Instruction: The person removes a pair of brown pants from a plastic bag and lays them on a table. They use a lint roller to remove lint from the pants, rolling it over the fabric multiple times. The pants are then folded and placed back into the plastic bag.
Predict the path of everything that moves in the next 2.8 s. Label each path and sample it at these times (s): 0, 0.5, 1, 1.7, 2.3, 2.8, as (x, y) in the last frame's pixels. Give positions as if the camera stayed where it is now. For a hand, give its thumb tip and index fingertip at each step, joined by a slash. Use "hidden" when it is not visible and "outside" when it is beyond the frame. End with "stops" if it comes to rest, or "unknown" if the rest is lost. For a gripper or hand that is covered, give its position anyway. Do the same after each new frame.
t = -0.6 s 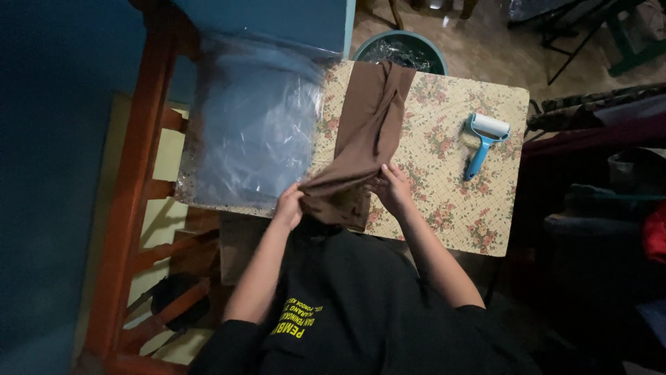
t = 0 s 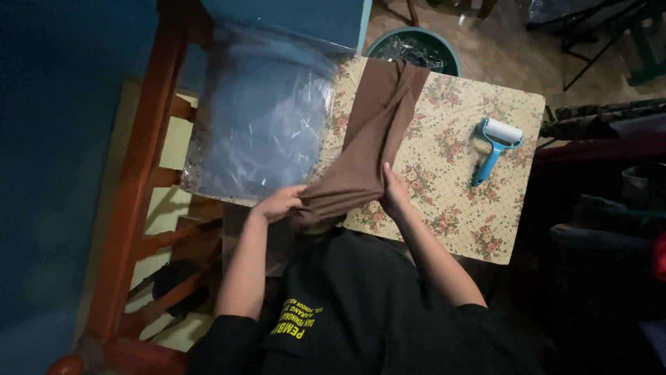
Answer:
left hand: (305, 207)/(321, 194) (322, 220)/(329, 200) (322, 224)/(333, 207) (316, 197)/(318, 187) (340, 234)/(338, 230) (346, 192)/(343, 187)
right hand: (380, 161)/(377, 164) (372, 177)/(370, 177) (365, 209)/(361, 210) (375, 192)/(371, 196) (358, 191)/(377, 184) (373, 191)/(370, 196)

